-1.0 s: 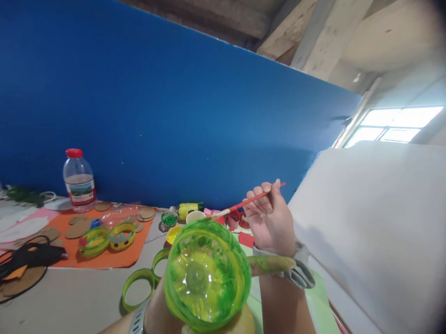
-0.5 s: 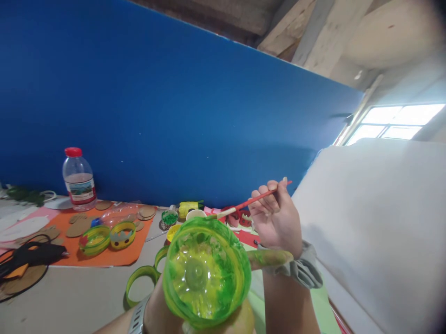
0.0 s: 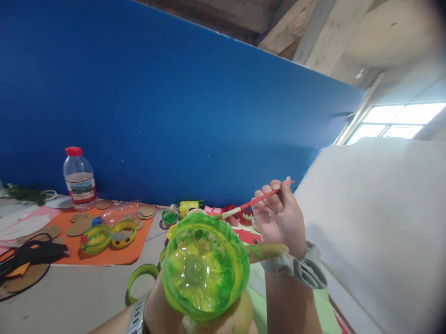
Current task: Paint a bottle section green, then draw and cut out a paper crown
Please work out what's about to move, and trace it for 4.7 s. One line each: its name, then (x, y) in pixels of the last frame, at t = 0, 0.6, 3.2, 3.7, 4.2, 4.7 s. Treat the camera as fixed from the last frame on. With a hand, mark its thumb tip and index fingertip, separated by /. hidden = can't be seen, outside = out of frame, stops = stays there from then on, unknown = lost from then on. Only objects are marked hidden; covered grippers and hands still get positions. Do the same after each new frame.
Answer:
green-painted plastic bottle section: (206, 267) (199, 253) (209, 233) (203, 222) (209, 225) (206, 220)
red-handled paintbrush: (253, 201) (255, 199) (265, 193) (262, 193) (258, 192) (256, 191)
left hand: (229, 221)/(247, 226) (195, 273)/(179, 299) (179, 215)/(204, 188) (176, 214)/(195, 195) (186, 217)/(197, 185) (181, 211)/(193, 184)
right hand: (297, 170)/(280, 190) (298, 174)/(282, 190) (318, 172)/(294, 191) (315, 173)/(288, 190) (307, 173)/(279, 190) (300, 178)/(279, 191)

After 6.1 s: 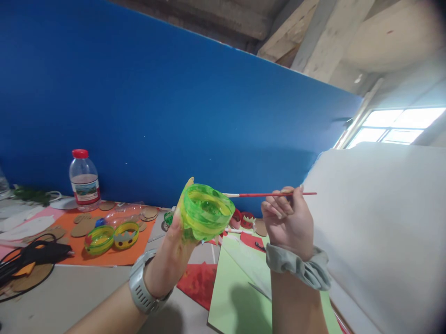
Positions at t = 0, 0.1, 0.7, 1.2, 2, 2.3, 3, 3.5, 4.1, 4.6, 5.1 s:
green-painted plastic bottle section: (206, 212) (207, 213) (208, 212) (206, 210) (201, 205) (198, 203) (205, 209) (202, 201) (196, 196) (193, 194) (189, 191)
red-handled paintbrush: (266, 195) (267, 195) (269, 195) (272, 196) (274, 197) (275, 198) (280, 195) (281, 196) (282, 196) (282, 196) (286, 198)
left hand: (181, 208)/(189, 184) (181, 207)/(191, 184) (180, 209)/(188, 184) (185, 219)/(185, 193) (190, 215)/(157, 182) (188, 216)/(156, 180) (216, 229)/(148, 190) (211, 219)/(155, 176) (208, 215)/(146, 171) (207, 211)/(155, 168) (204, 208)/(157, 168)
right hand: (316, 179)/(288, 194) (317, 178)/(290, 194) (316, 179)/(292, 195) (315, 179)/(296, 194) (316, 182)/(300, 195) (322, 179)/(302, 197) (334, 189)/(306, 199) (332, 188)/(305, 199) (342, 184)/(307, 201) (339, 185)/(307, 200) (346, 188)/(309, 202)

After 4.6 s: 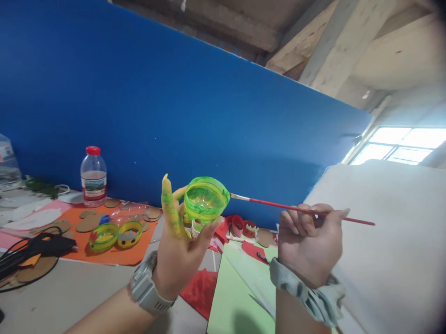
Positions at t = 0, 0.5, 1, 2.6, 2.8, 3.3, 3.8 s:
green-painted plastic bottle section: (206, 199) (202, 197) (201, 196) (196, 195) (197, 196) (196, 208) (196, 221)
red-handled paintbrush: (291, 208) (297, 211) (299, 212) (298, 221) (294, 221) (323, 226) (323, 223)
left hand: (217, 217)/(174, 172) (214, 214)/(174, 172) (212, 213)/(171, 171) (207, 204)/(167, 175) (208, 204)/(168, 175) unknown
right hand: (351, 202)/(318, 215) (359, 206)/(321, 217) (361, 209)/(322, 219) (365, 217)/(316, 224) (356, 215)/(310, 222) outside/(381, 243) outside/(410, 248)

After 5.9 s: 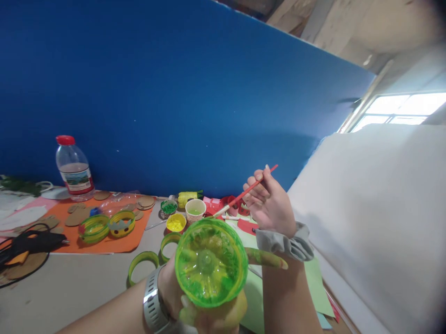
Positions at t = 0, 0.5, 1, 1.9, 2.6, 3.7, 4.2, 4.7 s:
green-painted plastic bottle section: hidden (216, 269) (217, 268) (219, 268) (218, 267) (215, 256) (212, 247) (208, 241)
red-handled paintbrush: (242, 195) (237, 194) (238, 196) (238, 196) (243, 196) (249, 193) (250, 191) (253, 190)
right hand: (265, 166)/(263, 179) (263, 164)/(259, 179) (257, 166)/(256, 180) (260, 164)/(258, 179) (263, 162)/(264, 179) (271, 160)/(269, 179) (275, 164)/(271, 179) (282, 158)/(274, 178)

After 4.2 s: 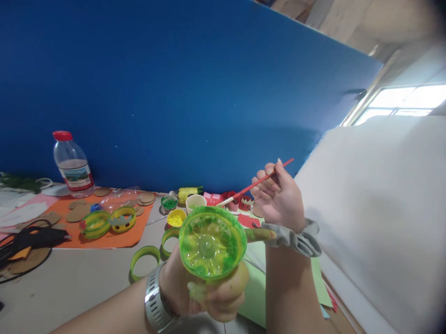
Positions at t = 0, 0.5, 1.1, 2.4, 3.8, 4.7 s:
green-painted plastic bottle section: (213, 243) (209, 237) (205, 228) (203, 223) (201, 218) (199, 218)
red-handled paintbrush: (251, 186) (254, 185) (257, 183) (262, 185) (266, 184) (267, 183)
left hand: (227, 241)/(266, 275) (228, 243)/(267, 246) (214, 234)/(214, 261) (214, 228)/(206, 254) (202, 207)/(212, 237) (185, 194)/(213, 191)
right hand: (276, 159)/(273, 173) (284, 152)/(276, 173) (292, 150)/(278, 173) (298, 151)/(285, 174) stops

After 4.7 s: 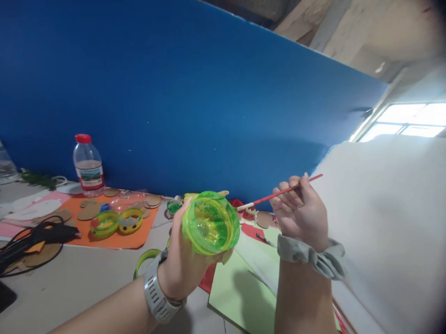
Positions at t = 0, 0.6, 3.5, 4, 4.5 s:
green-painted plastic bottle section: (212, 224) (204, 216) hidden (161, 192) (168, 192)
red-handled paintbrush: (277, 194) (268, 193) (256, 191) stops
left hand: (201, 200)/(225, 198) (180, 197)/(209, 190) unknown
right hand: (309, 164)/(296, 186) (310, 164)/(291, 187) (291, 170)/(275, 189) (297, 174)/(276, 190) (305, 170)/(283, 190)

